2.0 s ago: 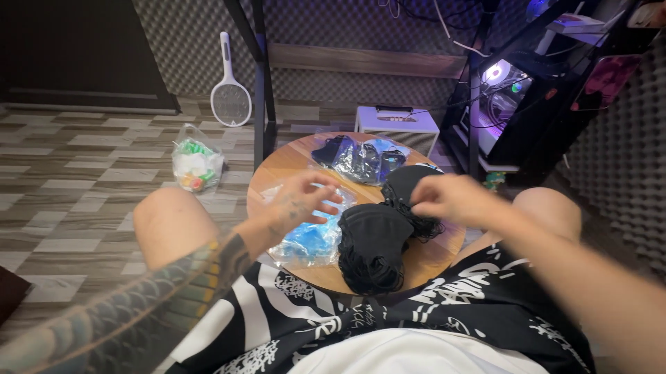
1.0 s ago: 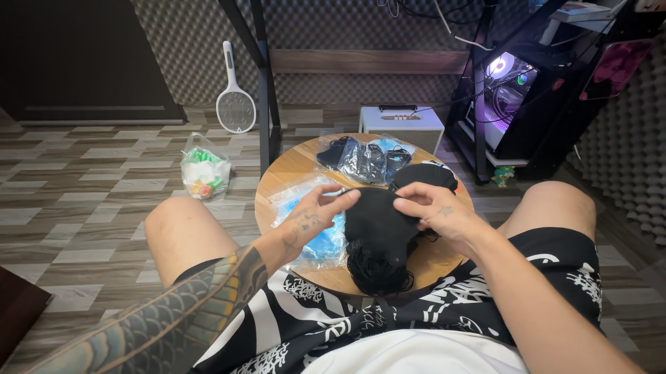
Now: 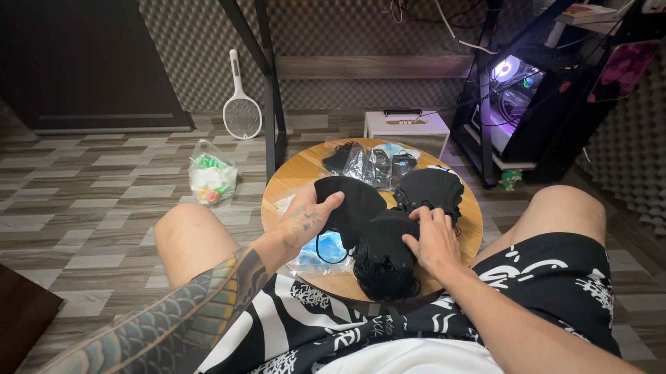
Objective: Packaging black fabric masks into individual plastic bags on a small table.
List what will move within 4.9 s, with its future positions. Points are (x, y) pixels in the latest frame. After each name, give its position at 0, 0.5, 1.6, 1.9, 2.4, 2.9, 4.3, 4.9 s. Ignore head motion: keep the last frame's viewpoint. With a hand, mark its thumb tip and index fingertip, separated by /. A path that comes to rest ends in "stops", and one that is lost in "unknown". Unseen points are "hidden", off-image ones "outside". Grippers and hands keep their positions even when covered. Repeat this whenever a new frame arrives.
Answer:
black fabric mask: (388, 235) (392, 230) (367, 201) (365, 199) (354, 198) (354, 198) hidden hidden
black fabric mask: hidden hidden hidden hidden (388, 234) (388, 234) (366, 200) (372, 193)
left hand: (343, 193)/(343, 192) (326, 189)/(325, 190) (355, 188)/(357, 183) (363, 187)/(363, 194) (349, 191)/(353, 197) (347, 191)/(350, 196) (354, 173)/(363, 193) (352, 162)/(361, 166)
right hand: (406, 238)/(413, 221) (417, 220)/(418, 215) (386, 199)/(390, 188) (388, 194)/(389, 186) (402, 232)/(409, 213) (411, 235)/(418, 222) (387, 189)/(386, 183) (395, 171)/(385, 165)

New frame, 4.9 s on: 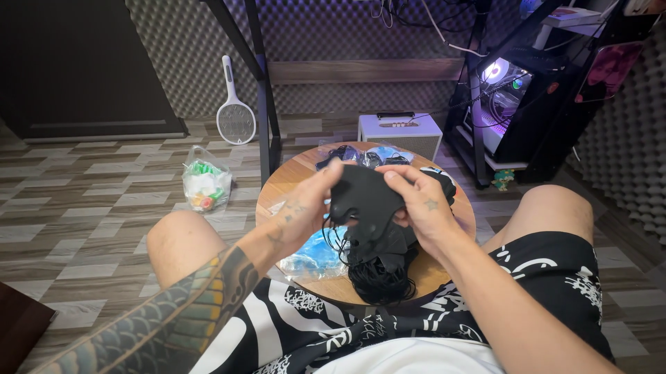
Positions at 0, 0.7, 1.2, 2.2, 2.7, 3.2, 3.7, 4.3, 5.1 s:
black fabric mask: (365, 196) (365, 196) (335, 198) (332, 202) hidden hidden hidden hidden hidden
black fabric mask: hidden hidden (378, 231) (396, 203) (349, 203) (353, 200) (366, 194) (365, 194) (344, 198)
left hand: (344, 166)/(354, 170) (351, 164)/(363, 177) (332, 190)/(329, 193) (327, 193)/(324, 196) (347, 198)/(348, 200) (335, 159)/(353, 183) (335, 157)/(350, 160) (363, 182)/(368, 192) (334, 189)/(341, 192)
right hand: (387, 175)/(377, 169) (379, 174)/(372, 165) (393, 232)/(399, 215) (416, 204)/(418, 200) (376, 194)/(372, 191) (379, 191)/(379, 189) (387, 172)/(376, 168) (386, 170)/(374, 166) (403, 232)/(411, 222)

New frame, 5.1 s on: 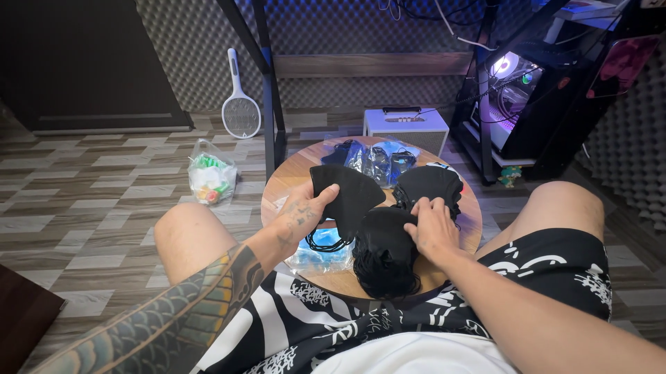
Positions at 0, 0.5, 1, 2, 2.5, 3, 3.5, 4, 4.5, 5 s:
black fabric mask: (387, 231) (408, 203) (365, 203) (368, 202) (369, 202) (359, 195) (354, 195) (334, 195) hidden hidden
black fabric mask: hidden hidden hidden hidden hidden (390, 232) (393, 226) (407, 201) (367, 199) (367, 198)
left hand: (339, 184)/(345, 187) (336, 185)/(340, 189) (354, 192)/(356, 205) (342, 166)/(354, 174) (361, 176)/(370, 192) (349, 187)/(352, 197) (345, 185)/(350, 193) (325, 186)/(327, 194) (365, 189)/(365, 210) (352, 157)/(372, 189)
right hand: (407, 228)/(416, 218) (425, 197)/(429, 191) (383, 186)/(382, 182) (385, 177)/(375, 172) (387, 175)/(376, 172) (399, 234)/(406, 211) (411, 215)/(413, 207) (427, 183)/(423, 178) (388, 182)/(391, 182) (387, 180)/(387, 170)

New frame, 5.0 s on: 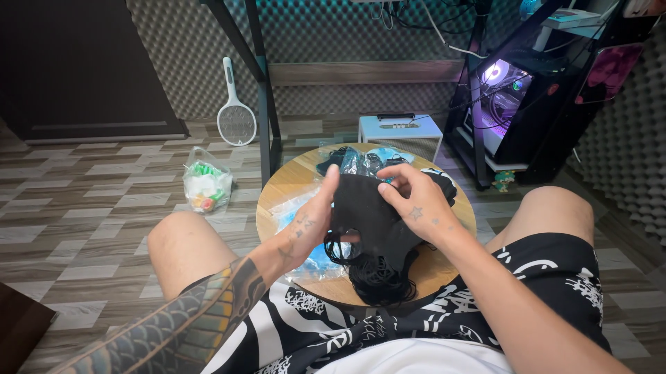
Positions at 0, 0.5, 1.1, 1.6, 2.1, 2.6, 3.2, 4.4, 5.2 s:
black fabric mask: (362, 206) (370, 209) (365, 203) (344, 199) (343, 203) (318, 192) hidden hidden hidden
black fabric mask: hidden hidden hidden (382, 237) (391, 231) (371, 194) (359, 203) (368, 197) (351, 199)
left hand: (347, 166)/(368, 197) (346, 173)/(351, 178) (365, 193)/(369, 210) (339, 193)/(341, 201) (338, 196)/(341, 203) (336, 195)/(337, 208) (334, 162)/(356, 186) (366, 178)/(371, 192) (347, 193)/(348, 199)
right hand: (382, 187)/(382, 177) (384, 187)/(375, 185) (379, 174)/(371, 176) (401, 239)/(407, 219) (416, 226)/(420, 219) (391, 181)/(388, 174) (377, 188)/(377, 178) (379, 170)/(370, 164) (405, 238)/(410, 224)

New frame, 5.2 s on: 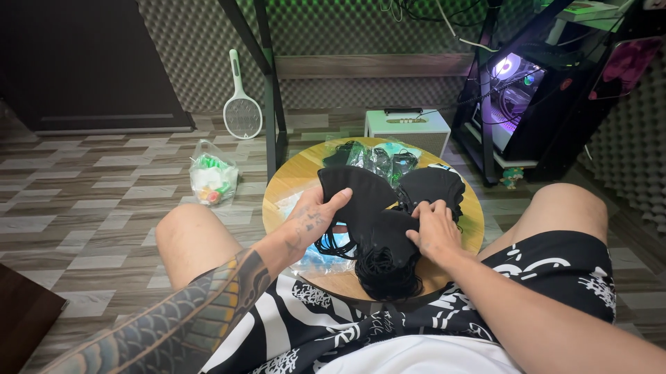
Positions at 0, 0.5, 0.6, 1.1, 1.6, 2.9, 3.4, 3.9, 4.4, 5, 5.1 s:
black fabric mask: (390, 233) (400, 218) (403, 207) (371, 210) (367, 199) (382, 187) (374, 186) (342, 188) stops
black fabric mask: hidden hidden hidden hidden hidden hidden hidden (387, 233) (387, 233) (394, 225) (399, 219)
left hand: (354, 187)/(355, 193) (349, 185)/(349, 193) (344, 185)/(344, 192) (353, 185)/(353, 199) (371, 191)/(372, 208) (344, 142)/(363, 146) (371, 182)/(368, 192) (338, 185)/(335, 194) stops
right hand: (411, 234)/(417, 220) (422, 205)/(421, 200) (429, 193)/(428, 190) (389, 187)/(382, 186) (385, 179)/(385, 175) (395, 161)/(382, 154) (408, 159)/(395, 160) (406, 235)/(413, 219) (405, 236)/(412, 225) (415, 220)/(418, 212) (418, 208)/(420, 202)

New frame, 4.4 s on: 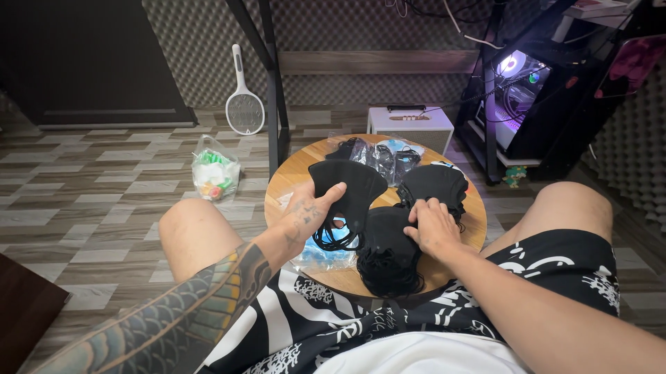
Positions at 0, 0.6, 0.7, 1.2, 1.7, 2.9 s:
black fabric mask: (389, 230) (396, 222) (401, 216) (364, 193) (374, 188) (416, 192)
left hand: (344, 184)/(344, 189) (342, 183)/(340, 189) (342, 183)/(339, 190) (359, 185)/(357, 202) (362, 156)/(372, 179) (347, 170)/(347, 172)
right hand: (407, 233)/(414, 222) (417, 217)/(420, 209) (420, 205)/(422, 199) (382, 176)/(381, 171) (386, 173)/(390, 162) (428, 174)/(426, 189)

